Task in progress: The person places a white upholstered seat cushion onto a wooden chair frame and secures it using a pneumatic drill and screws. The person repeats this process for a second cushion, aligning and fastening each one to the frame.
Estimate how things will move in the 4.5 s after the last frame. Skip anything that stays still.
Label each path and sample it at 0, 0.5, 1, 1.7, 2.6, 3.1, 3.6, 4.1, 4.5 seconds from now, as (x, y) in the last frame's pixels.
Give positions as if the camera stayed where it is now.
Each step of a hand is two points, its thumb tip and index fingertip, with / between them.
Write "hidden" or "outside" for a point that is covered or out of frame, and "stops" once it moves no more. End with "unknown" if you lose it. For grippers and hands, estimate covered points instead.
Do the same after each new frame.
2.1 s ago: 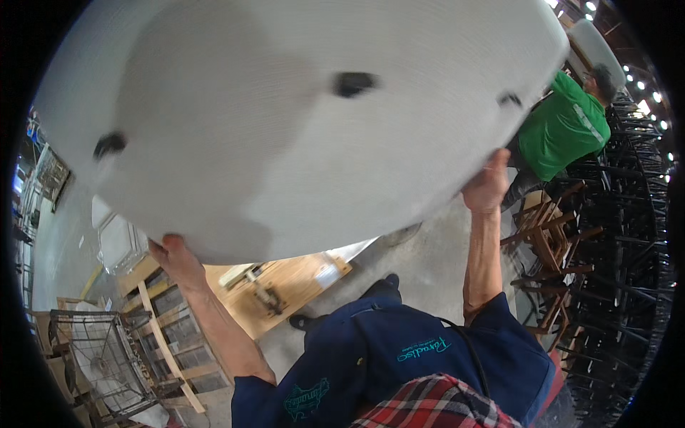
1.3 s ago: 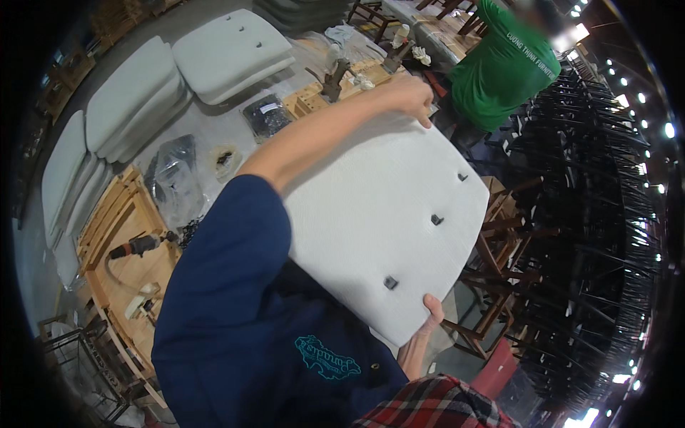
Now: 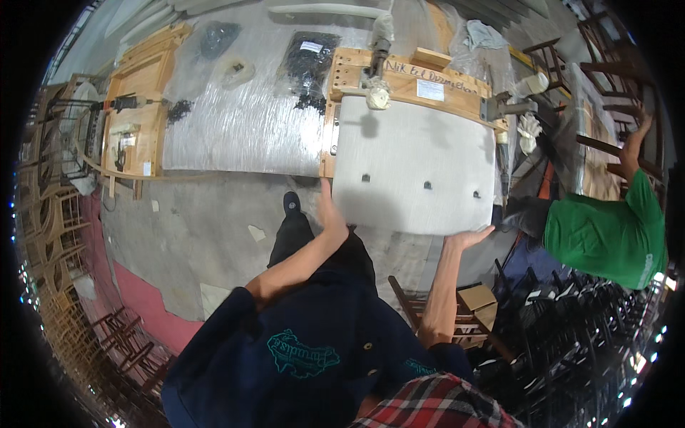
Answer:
white seat cushion: (415, 168) (403, 144) stops
white seat cushion: outside outside outside outside (154, 14) (127, 37) (117, 59) (106, 116) (117, 108)
left hand: (322, 180)/(337, 179) (336, 171)/(324, 169) (200, 243)/(201, 241) (135, 209)/(138, 209) (125, 14)/(121, 22) (103, 54)/(110, 58) (90, 78)/(104, 70) (82, 133)/(91, 124) (101, 123)/(107, 121)
right hand: (494, 227)/(484, 207) (468, 202)/(462, 200) (217, 186)/(224, 183) (104, 39)/(116, 32) outside (151, 19)/(172, 12) (141, 30)/(162, 20) (141, 122)/(151, 112) (140, 117)/(151, 111)

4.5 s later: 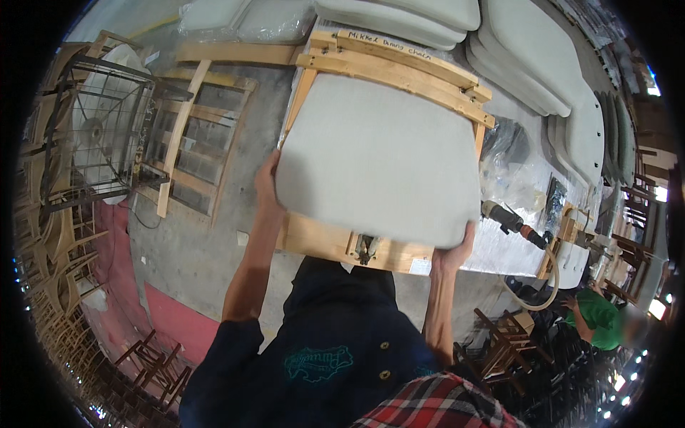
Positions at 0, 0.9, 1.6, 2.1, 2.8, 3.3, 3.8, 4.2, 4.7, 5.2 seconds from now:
white seat cushion: (380, 160) (379, 146) (374, 132) (392, 134) (386, 139) (382, 142) (385, 140) (385, 144) (382, 146) (384, 136)
left hand: (278, 151)/(288, 149) (348, 203)/(339, 186) (341, 183)/(326, 169) (369, 192)/(350, 173) (352, 197)/(341, 192) (360, 209)/(343, 191) (358, 202)/(341, 195) (346, 207)/(336, 196) (346, 209)/(337, 196) (347, 197)/(337, 187)
right hand: (473, 223)/(464, 208) (452, 207)/(448, 196) (390, 243)/(406, 232) (395, 220)/(388, 216) (370, 196)/(389, 184) (371, 220)/(393, 200) (388, 219)/(409, 186) (385, 188)/(415, 160) (367, 202)/(395, 185) (407, 187)/(438, 181)

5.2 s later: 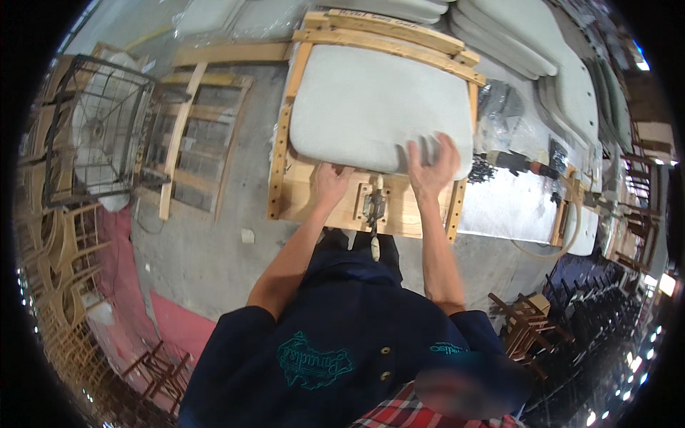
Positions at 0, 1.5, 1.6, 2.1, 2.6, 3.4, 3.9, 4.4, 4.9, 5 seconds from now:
left hand: (350, 165)/(340, 158) (353, 178)/(341, 167) (353, 176)/(343, 165) (351, 177)/(341, 165) (338, 164)/(323, 154) (360, 124)/(349, 96) (379, 140)/(364, 110) (394, 154)/(389, 126) stops
right hand: (409, 144)/(439, 136) (353, 174)/(378, 122) (356, 173)/(378, 123) (361, 172)/(376, 145) (424, 135)/(440, 125) (426, 135)/(441, 122) (388, 216)/(402, 199) (344, 251)/(352, 241) (345, 267)/(352, 261) (355, 258)/(367, 252)

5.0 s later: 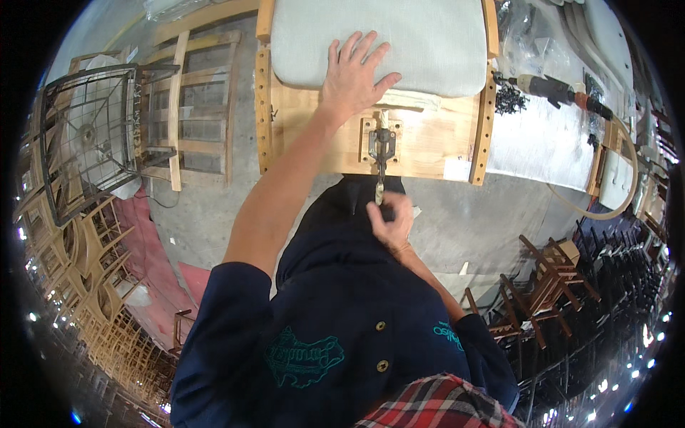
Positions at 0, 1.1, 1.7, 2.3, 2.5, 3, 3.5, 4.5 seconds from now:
white seat cushion: (380, 30) (390, 24) (390, 19) (384, 24) stops
toggle clamp with padded bar: (381, 143) (385, 139) (384, 130) (384, 142) stops
small black screw: hidden hidden hidden hidden hidden (510, 121) (413, 32) (407, 34)
small black screw: hidden hidden hidden hidden hidden (512, 123) (423, 35) (417, 36)
left hand: (399, 81)/(390, 44) (404, 98)/(397, 48) (400, 72)/(387, 28) (387, 54)/(364, 8) (392, 47)/(367, 4) (394, 44)/(373, 5) (397, 43)/(376, 5) (414, 47)/(405, 24)
right hand: (368, 205)/(381, 197) (362, 172)/(370, 157) (371, 95)/(406, 76) (512, 107)/(517, 102) (514, 106)/(518, 108) (520, 116)/(518, 114) (432, 33)/(428, 32) (516, 127)/(514, 124)

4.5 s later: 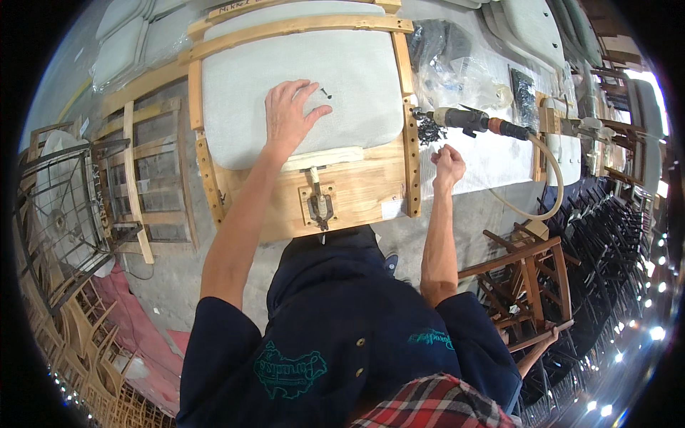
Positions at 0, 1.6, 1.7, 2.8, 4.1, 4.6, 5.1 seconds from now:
small black clip: hidden hidden hidden (289, 56) (230, 52) (229, 53) (223, 53)
small black clip: hidden hidden hidden (305, 67) (290, 36) stops
small black clip: hidden hidden hidden (292, 69) (292, 69) (292, 69) (335, 39)
left hand: (327, 108)/(316, 87) (325, 104)/(322, 92) (325, 103)/(322, 89) (292, 60)/(291, 54) (231, 54)/(219, 40) (232, 56)/(217, 41) (213, 84)/(195, 82)
right hand: (443, 146)/(442, 143) (410, 153)/(416, 146) (393, 138)/(399, 130) (318, 57)/(313, 51) (299, 35)/(298, 30) (303, 57)/(300, 54) (343, 40)/(341, 35)

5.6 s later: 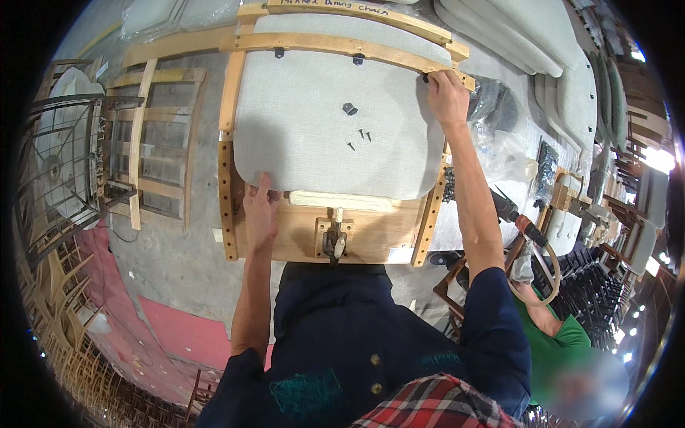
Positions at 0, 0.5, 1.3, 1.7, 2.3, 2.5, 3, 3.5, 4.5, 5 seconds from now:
pneumatic drill with hose: (510, 212) (510, 212) (510, 212) (510, 212) (510, 212) (510, 212) (510, 212) (505, 205) (517, 280) (517, 288)
left hand: (264, 174)/(265, 169) (267, 162)/(257, 157) (272, 150)/(245, 138) (288, 147)/(272, 117) (290, 141)/(272, 110) (291, 139)/(272, 110) (312, 120)/(302, 104) (357, 124)/(357, 111) (398, 207)/(401, 203) (353, 142)/(357, 136)
right hand: (431, 77)/(430, 74) (450, 106)/(457, 98) (419, 159)/(438, 156) (414, 150)/(428, 139) (415, 145)/(427, 136) (421, 150)/(432, 142) (470, 198)/(494, 196) (491, 174)/(502, 168) (516, 238)/(526, 231) (505, 220)/(520, 205)

